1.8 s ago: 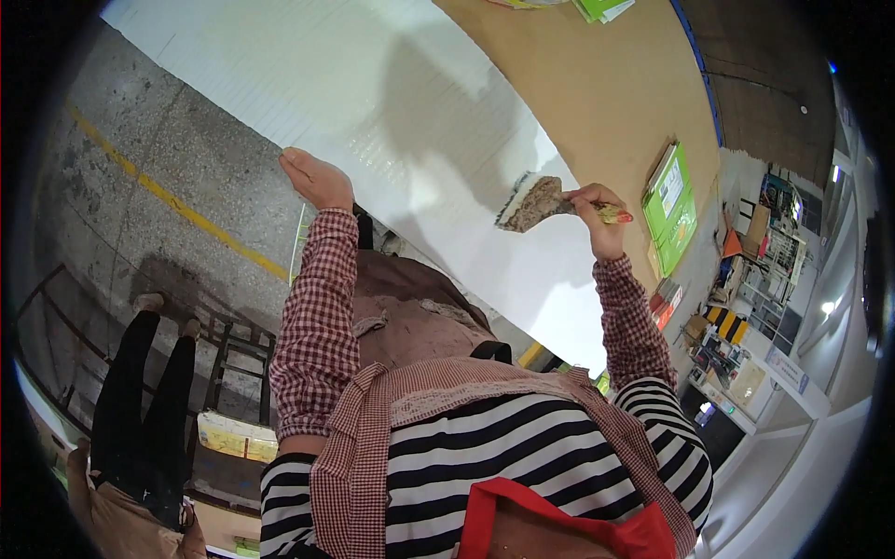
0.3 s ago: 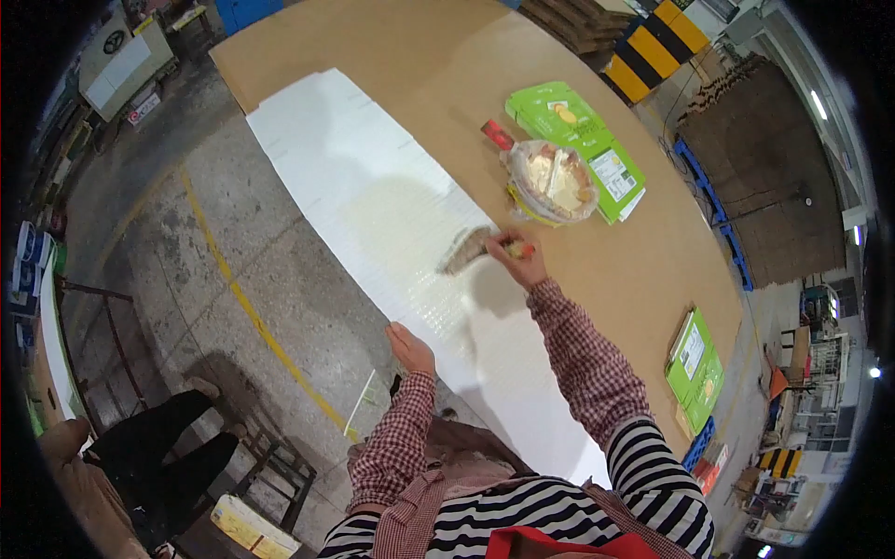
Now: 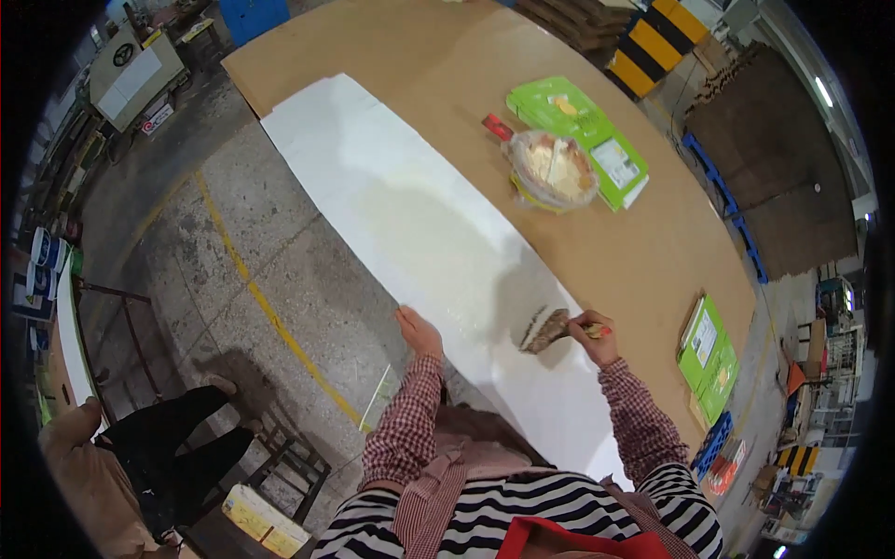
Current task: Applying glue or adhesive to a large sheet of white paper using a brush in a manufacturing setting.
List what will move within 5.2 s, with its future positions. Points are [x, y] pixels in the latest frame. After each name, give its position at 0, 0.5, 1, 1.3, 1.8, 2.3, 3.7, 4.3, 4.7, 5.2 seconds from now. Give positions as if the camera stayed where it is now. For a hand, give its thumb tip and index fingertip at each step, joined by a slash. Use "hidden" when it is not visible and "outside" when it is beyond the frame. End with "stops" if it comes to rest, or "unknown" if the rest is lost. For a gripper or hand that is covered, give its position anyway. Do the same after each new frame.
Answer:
wide glue brush: [559, 328] [577, 321] [583, 382] [575, 334] [584, 348] [612, 360] [560, 395] [569, 374] [598, 408] [557, 331]
left hand: [402, 308]/[407, 305] [450, 353]/[453, 354] [446, 353]/[441, 350] [443, 353]/[443, 349] [446, 354]/[450, 351] [459, 373]/[464, 372] [473, 377]/[475, 378] [473, 377]/[476, 377] [470, 380]/[474, 376] [422, 336]/[425, 337]
right hand: [568, 321]/[573, 323] [594, 323]/[594, 322] [597, 384]/[598, 386] [592, 335]/[591, 334] [601, 347]/[601, 347] [647, 360]/[637, 358] [572, 399]/[576, 399] [584, 375]/[587, 376] [609, 403]/[611, 406] [575, 329]/[575, 329]

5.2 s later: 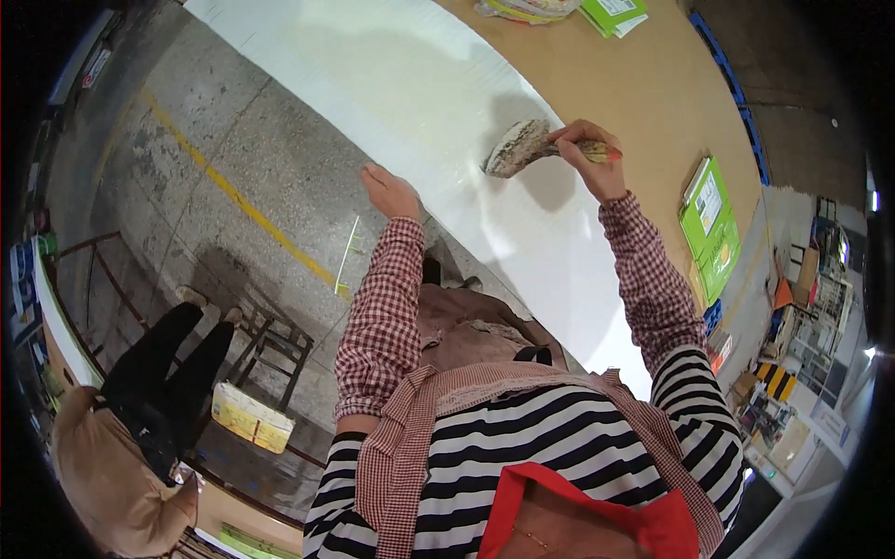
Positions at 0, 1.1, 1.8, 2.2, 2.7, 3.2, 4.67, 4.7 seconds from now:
wide glue brush: [538, 145] [563, 165] [528, 102] [528, 136] [468, 52] [420, 16] [397, 4] [399, 8]
left hand: [370, 163]/[377, 167] [366, 169]/[374, 172] [344, 128]/[351, 145] [342, 134]/[350, 147] [288, 132]/[306, 141] [284, 95]/[291, 98] [285, 100]/[295, 105] [286, 98]/[297, 103]
right hand: [562, 145]/[562, 146] [586, 162]/[588, 163] [554, 108]/[556, 107] [553, 140]/[554, 141] [495, 54]/[496, 56] [444, 12]/[446, 13] outside outside

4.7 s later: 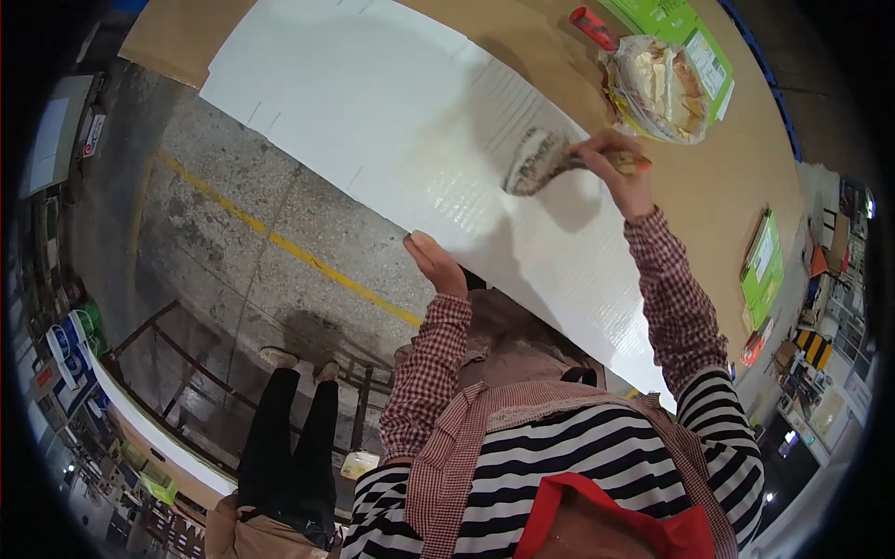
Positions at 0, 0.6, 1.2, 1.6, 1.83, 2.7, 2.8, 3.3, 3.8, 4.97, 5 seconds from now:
wide glue brush: [557, 159] [527, 121] [548, 186] [518, 224] [559, 257] [602, 226] [587, 206] [647, 299] [694, 421] [774, 333] [772, 327]
plastic-lined glue pot with red handle: [657, 89] [657, 89] [657, 89] [657, 89] [657, 89] [657, 89] [657, 89] [657, 89] [634, 99] [729, 275] [731, 277]
left hand: [413, 238]/[418, 231] [360, 191]/[375, 204] [365, 216]/[386, 218] [452, 253]/[464, 258] [448, 247]/[463, 254] [438, 256]/[458, 254] [427, 266]/[447, 263] [539, 85]/[542, 60] [552, 74]/[548, 52] [724, 254]/[731, 248] [727, 256]/[734, 250]
right hand: [586, 152]/[584, 152] [563, 114]/[560, 114] [575, 190]/[578, 189] [536, 231]/[543, 227] [569, 265]/[577, 262] [622, 232]/[621, 229] [607, 211]/[608, 208] [658, 303]/[655, 303] [697, 442]/[693, 442] [781, 338]/[780, 334] [780, 331]/[780, 327]

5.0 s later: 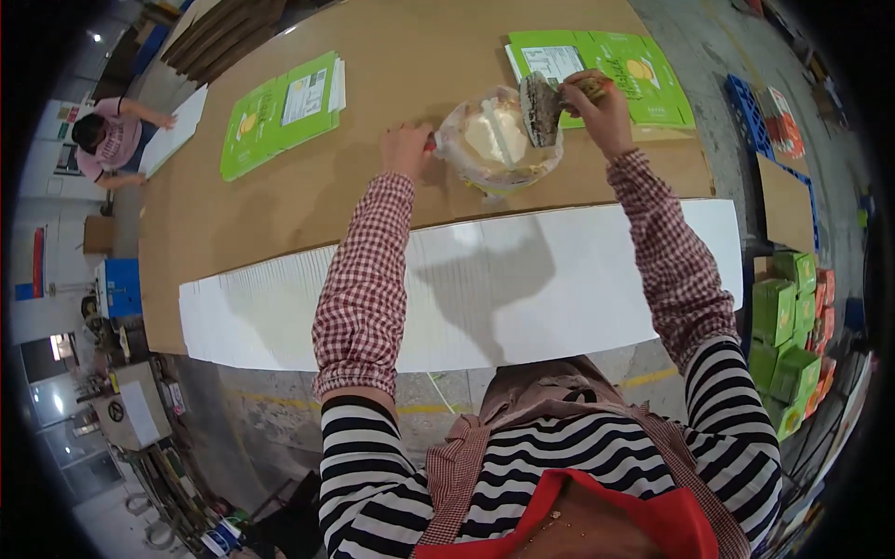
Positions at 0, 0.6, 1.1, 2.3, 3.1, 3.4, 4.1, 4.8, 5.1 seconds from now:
wide glue brush: [555, 103] [529, 111] [509, 113] [564, 119] [646, 280] [606, 268] [660, 271] [519, 272] [568, 273]
left hand: [428, 150]/[427, 137] [414, 168]/[420, 137] [426, 406]/[402, 397] [432, 359]/[429, 358] [432, 365]/[429, 361] [434, 369]/[430, 364] [432, 369]/[433, 361] [406, 367]/[408, 358] [407, 367]/[411, 359]
right hand: [570, 88]/[567, 86] [533, 89]/[537, 89] [507, 97]/[516, 95] [612, 95]/[598, 95] [651, 273]/[656, 272] [617, 260]/[618, 255] [665, 263]/[670, 262] [526, 265]/[528, 261] [570, 258]/[575, 259]

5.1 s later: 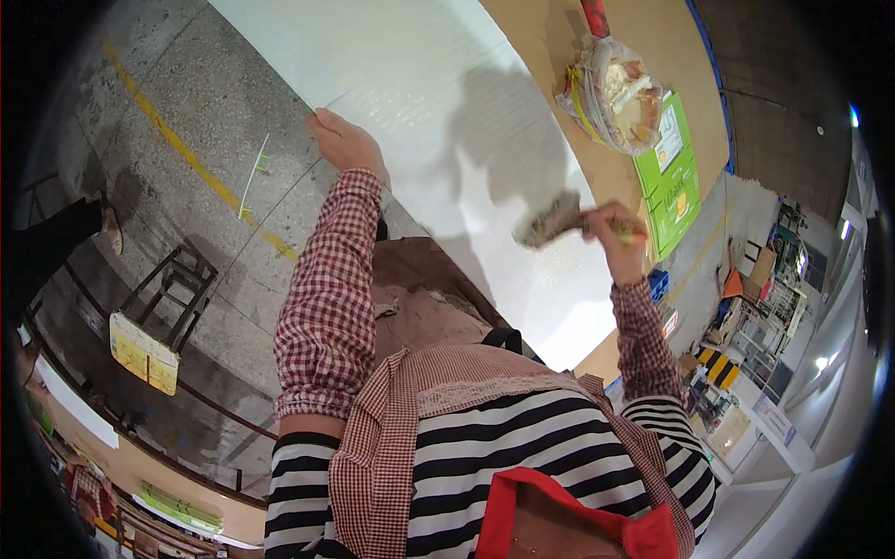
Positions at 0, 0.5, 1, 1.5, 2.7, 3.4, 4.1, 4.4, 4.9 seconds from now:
wide glue brush: [571, 221] [543, 161] [535, 129] [528, 120] [484, 88] [461, 115] [463, 154] [443, 132] [474, 173]
left hand: [319, 112]/[320, 111] [322, 113]/[324, 116] [319, 118]/[316, 122] [318, 117]/[323, 117] [362, 152]/[357, 142] [370, 157]/[365, 143] stops
right hand: [590, 217]/[590, 221] [552, 152]/[554, 153] [552, 117]/[551, 121] [553, 109]/[550, 113] [503, 82]/[507, 87] [468, 116]/[480, 114] [472, 146]/[479, 144] [457, 132]/[464, 132] [493, 177]/[497, 176]

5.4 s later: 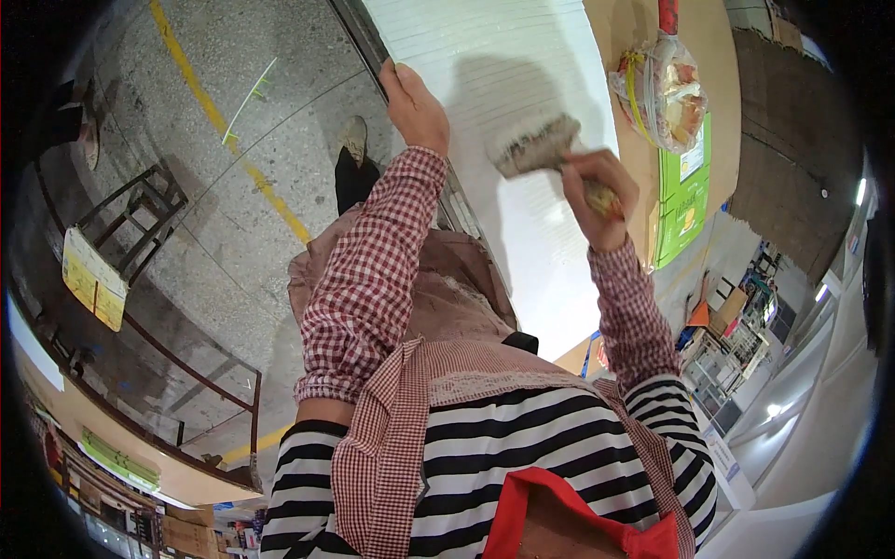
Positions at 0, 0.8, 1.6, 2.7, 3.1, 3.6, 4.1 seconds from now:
wide glue brush: [554, 158] [557, 132] [582, 226] [648, 142] [602, 152] [607, 188] [610, 211]
left hand: [405, 66]/[396, 60] [437, 135]/[419, 118] [429, 135]/[411, 118] [420, 120]/[399, 109] [411, 124]/[389, 115] [415, 121]/[397, 108] [412, 122]/[399, 108]
right hand: [570, 170]/[577, 170] [570, 143]/[576, 142] [593, 215]/[599, 220] [674, 148]/[664, 145] [618, 154]/[615, 158] [627, 187]/[622, 190] [633, 213]/[626, 214]

